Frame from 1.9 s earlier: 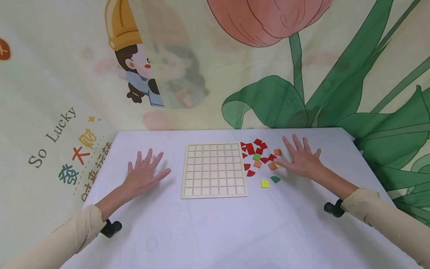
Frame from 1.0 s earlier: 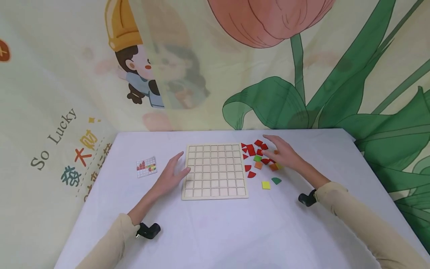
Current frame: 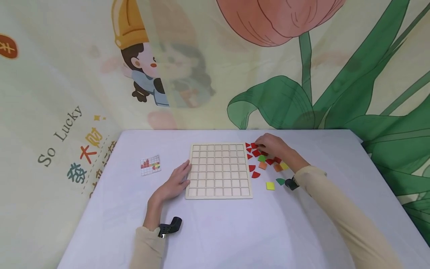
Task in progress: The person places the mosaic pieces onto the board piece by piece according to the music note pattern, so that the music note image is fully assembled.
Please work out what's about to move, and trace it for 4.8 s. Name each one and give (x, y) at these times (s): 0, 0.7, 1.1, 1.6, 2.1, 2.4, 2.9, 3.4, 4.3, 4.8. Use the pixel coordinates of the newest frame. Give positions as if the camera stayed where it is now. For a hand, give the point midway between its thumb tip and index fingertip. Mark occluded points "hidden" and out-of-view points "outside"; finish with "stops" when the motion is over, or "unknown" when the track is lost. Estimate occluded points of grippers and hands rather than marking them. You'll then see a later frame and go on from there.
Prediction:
red square tile: (255, 146) (233, 141) (218, 146) stops
right hand: (256, 148) (232, 142) (217, 147) (217, 149) (217, 149) (219, 150) (255, 165) (262, 172) (263, 154) (264, 157)

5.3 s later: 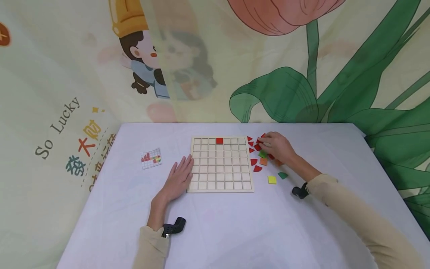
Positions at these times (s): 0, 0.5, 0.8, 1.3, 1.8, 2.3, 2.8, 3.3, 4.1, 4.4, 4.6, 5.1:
red square tile: (260, 140) (220, 147) stops
red square tile: (258, 147) (258, 147) (258, 147) (258, 147) (258, 147) (258, 147) (258, 146) (250, 140) (227, 146) stops
right hand: (257, 145) (219, 150) (217, 150) (215, 154) (249, 168) (260, 153) (257, 150) (249, 143) (225, 150) (226, 149) (236, 145) (276, 143)

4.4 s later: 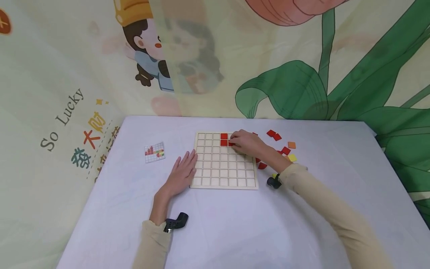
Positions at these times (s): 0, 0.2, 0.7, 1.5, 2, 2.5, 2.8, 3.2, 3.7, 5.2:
red square tile: (271, 133) (271, 133) (271, 133) (272, 133) (233, 141) (224, 149) stops
red square tile: (277, 137) (277, 137) (277, 137) (277, 137) (277, 137) (277, 137) (277, 137) (277, 136) (278, 135) (234, 148)
right hand: (231, 145) (241, 141) (282, 140) (271, 137) (234, 144) (224, 152) (223, 153) (255, 141) (281, 139) (234, 151)

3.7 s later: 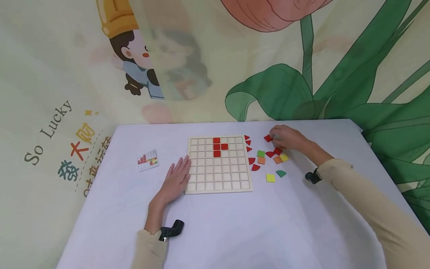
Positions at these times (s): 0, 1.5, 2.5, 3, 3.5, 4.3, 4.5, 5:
red square tile: (269, 138) (226, 153) stops
red square tile: (277, 151) (277, 151) (277, 151) (277, 151) (277, 151) (276, 149) (276, 149) (263, 146)
right hand: (272, 141) (226, 156) (249, 157) (270, 161) (287, 158) (278, 154) (277, 155) (262, 151)

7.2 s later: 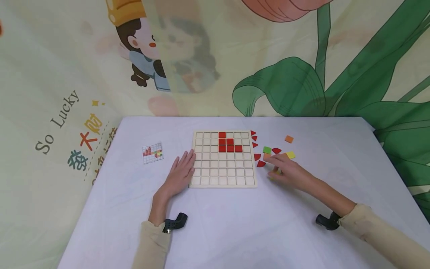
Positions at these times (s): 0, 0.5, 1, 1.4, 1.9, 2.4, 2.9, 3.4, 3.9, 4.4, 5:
red triangle tile: (255, 138) (255, 138) (255, 138) (246, 133) (229, 135) stops
red triangle tile: (253, 133) (253, 133) (253, 133) (253, 133) hidden hidden hidden (253, 133) (254, 133) (254, 133) (239, 140)
right hand: (265, 169) (255, 147) (254, 141) (243, 136) (228, 138) (227, 137) (245, 129) (252, 135) (252, 135) (252, 135) (238, 139)

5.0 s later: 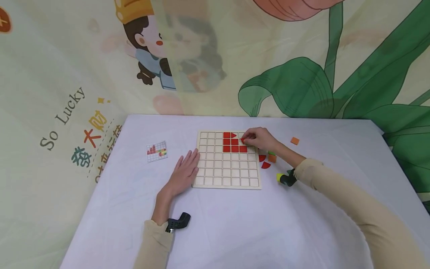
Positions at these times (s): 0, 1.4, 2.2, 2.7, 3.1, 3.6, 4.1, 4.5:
red triangle tile: (260, 146) (260, 146) (260, 145) (260, 145) (254, 149) (250, 149) stops
right hand: (243, 140) (262, 147) (259, 151) (257, 149) (251, 153) (248, 153) (251, 152) (287, 153)

